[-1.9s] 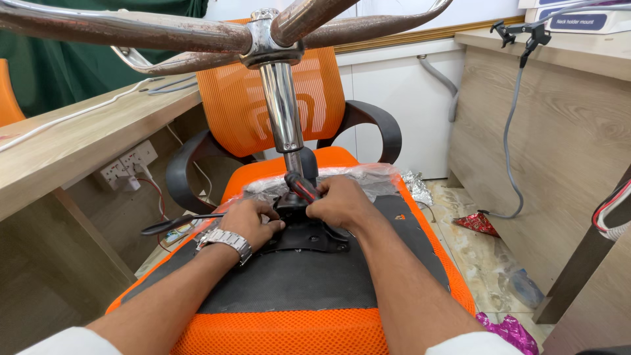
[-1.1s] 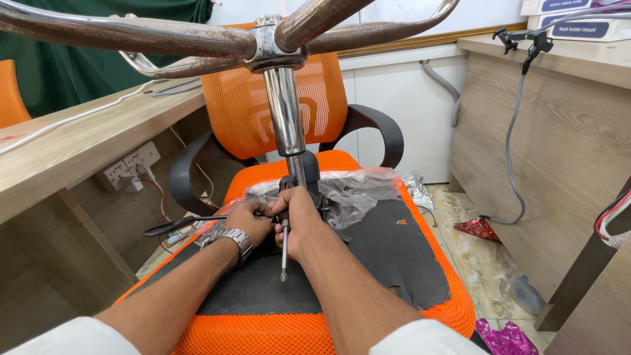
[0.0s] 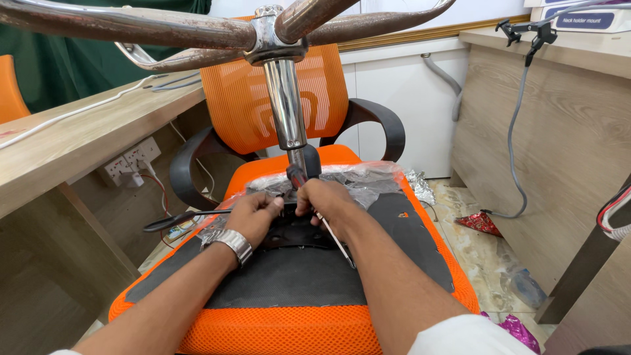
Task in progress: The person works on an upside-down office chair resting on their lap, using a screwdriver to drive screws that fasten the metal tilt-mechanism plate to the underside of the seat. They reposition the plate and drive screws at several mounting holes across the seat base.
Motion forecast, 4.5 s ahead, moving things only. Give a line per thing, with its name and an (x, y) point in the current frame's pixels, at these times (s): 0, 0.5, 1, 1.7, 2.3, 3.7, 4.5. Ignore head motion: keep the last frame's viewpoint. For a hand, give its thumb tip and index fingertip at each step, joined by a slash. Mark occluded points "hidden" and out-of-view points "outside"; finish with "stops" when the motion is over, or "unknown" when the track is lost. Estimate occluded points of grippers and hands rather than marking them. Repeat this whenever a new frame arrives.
red and black screwdriver: (312, 202) (337, 176) (350, 163) (358, 159) (349, 159) stops
small metal screw: (280, 204) (330, 213) (339, 231) (345, 234) stops
left hand: (284, 198)/(282, 209) (323, 213)/(325, 216) (339, 240)/(341, 225) (343, 243)/(342, 234) (344, 244)/(348, 225) (348, 243)/(353, 221) (349, 241)/(348, 226)
right hand: (303, 204)/(304, 207) (324, 155)/(324, 161) (328, 156)/(345, 160) (326, 143)/(363, 136) (320, 152)/(349, 144) (337, 170)/(340, 167) (330, 177)/(347, 172)

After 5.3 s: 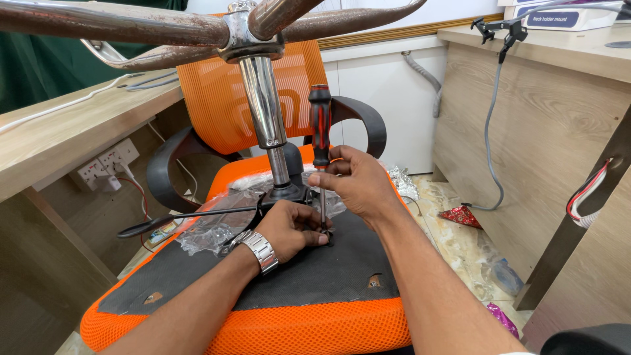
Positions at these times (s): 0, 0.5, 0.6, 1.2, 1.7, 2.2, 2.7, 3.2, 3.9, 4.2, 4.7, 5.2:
left hand: (329, 241)/(331, 227) (330, 227)/(330, 220) (329, 229)/(332, 218) (329, 210)/(336, 213) (328, 207)/(334, 212) (328, 208)/(335, 212) (328, 207)/(335, 208) (329, 208)/(335, 209) (331, 217)/(329, 214) stops
right hand: (312, 181)/(319, 160) (317, 161)/(314, 167) (316, 163)/(312, 161) (312, 156)/(305, 160) (317, 148)/(308, 163) (319, 153)/(313, 156) (320, 153)/(316, 158) (321, 153)/(311, 162) (313, 158)/(313, 159) (320, 156)/(309, 165) (317, 151)/(310, 162) (316, 161)/(308, 163)

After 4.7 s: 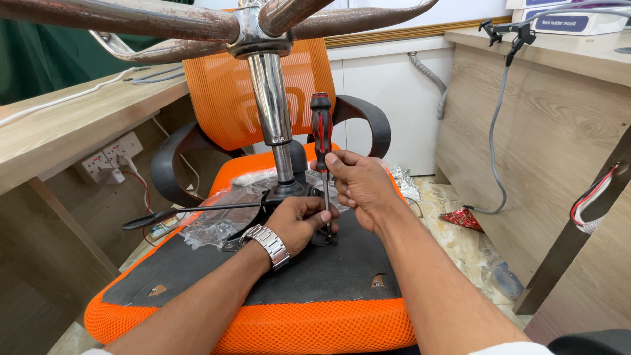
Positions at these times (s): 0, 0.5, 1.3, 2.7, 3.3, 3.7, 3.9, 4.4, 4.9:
red and black screwdriver: (323, 161) (319, 161) (309, 164) (324, 164) (329, 163) (320, 167) stops
right hand: (325, 150)/(318, 161) (324, 160)/(315, 162) (320, 155)/(314, 168) (311, 170)/(317, 164) (325, 160)/(320, 160) (322, 152)/(311, 164) (323, 158)/(319, 160) (322, 160)/(314, 171) (317, 166)/(308, 171)

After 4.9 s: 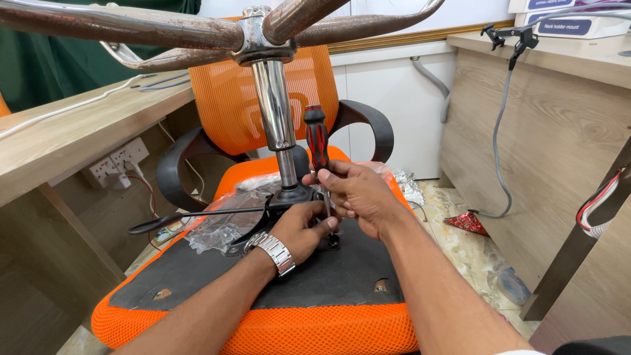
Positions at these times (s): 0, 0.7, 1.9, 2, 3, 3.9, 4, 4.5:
red and black screwdriver: (321, 170) (315, 169) (325, 169) (325, 169) (247, 178) (241, 177) stops
left hand: (335, 222)/(335, 223) (337, 222)/(335, 220) (336, 223)/(336, 224) (336, 222)/(336, 225) (238, 240)/(236, 229) (243, 229)/(238, 233) stops
right hand: (321, 170)/(312, 176) (316, 169)/(318, 181) (321, 166)/(319, 166) (322, 166)/(319, 166) (244, 179)/(246, 177) (229, 184)/(236, 180) (228, 186)/(240, 179) (218, 183)/(231, 183)

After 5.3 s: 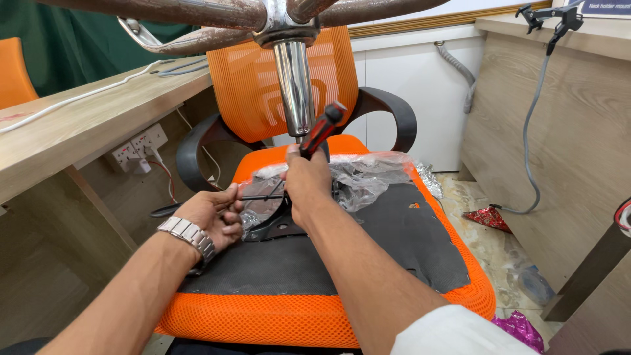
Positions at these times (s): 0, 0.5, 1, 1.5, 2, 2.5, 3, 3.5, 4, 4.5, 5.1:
red and black screwdriver: (305, 154) (289, 152) (325, 141) (381, 138) (402, 139) (428, 146) (445, 156) (432, 153) (416, 214) (426, 194) (425, 170)
orange office chair seat with metal base: (306, 194) (304, 197) (305, 197) (310, 190) (314, 197) (319, 204) (323, 206) (319, 208) (321, 203) stops
small metal screw: (237, 200) (236, 206) (235, 212) (263, 210) (387, 227) (380, 240) (394, 247) (387, 256) (323, 260) (348, 228) (386, 250)
left hand: (233, 185)/(235, 195) (281, 196)/(299, 193) (232, 192)/(250, 209) (267, 202)/(270, 215) (392, 239)/(391, 241) (390, 258)/(399, 246) (396, 265)/(394, 245) (389, 272)/(389, 254) (309, 262)/(321, 256) (353, 240)/(348, 228) (388, 265)/(385, 249)
right hand: (291, 147)/(292, 148) (273, 144)/(275, 150) (307, 130)/(317, 132) (360, 122)/(370, 126) (382, 132)/(387, 140) (408, 143)/(405, 156) (426, 149)/(423, 165) (407, 155)/(413, 164) (391, 215)/(405, 216) (405, 188)/(410, 184) (403, 174)/(416, 157)

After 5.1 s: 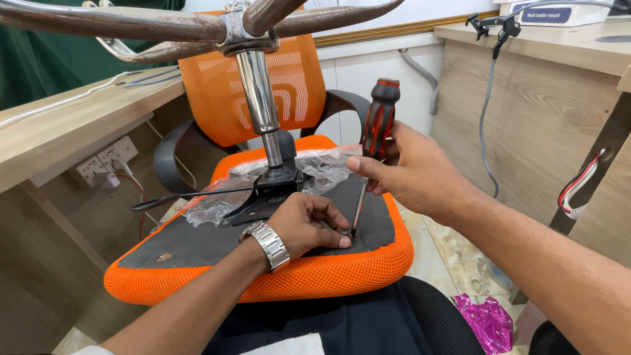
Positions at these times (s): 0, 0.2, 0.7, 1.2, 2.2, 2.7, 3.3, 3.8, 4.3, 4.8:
red and black screwdriver: (371, 157) (375, 147) (353, 155) (357, 143) (352, 146) (349, 151) (343, 151) (342, 152) (334, 154) (334, 154)
left hand: (348, 245)/(345, 232) (350, 244)/(344, 232) (346, 243)/(346, 229) (346, 241)/(348, 228) (344, 236)/(350, 223) (351, 226)/(348, 223) (350, 221)/(355, 223) stops
right hand: (351, 160)/(365, 147) (354, 151)/(371, 139) (337, 165)/(350, 155) (345, 145)/(348, 140) (338, 142)/(335, 140) (333, 157)/(342, 155) (337, 151)/(329, 151) (336, 153)/(330, 158) (332, 158)/(325, 155) (330, 161)/(327, 156)

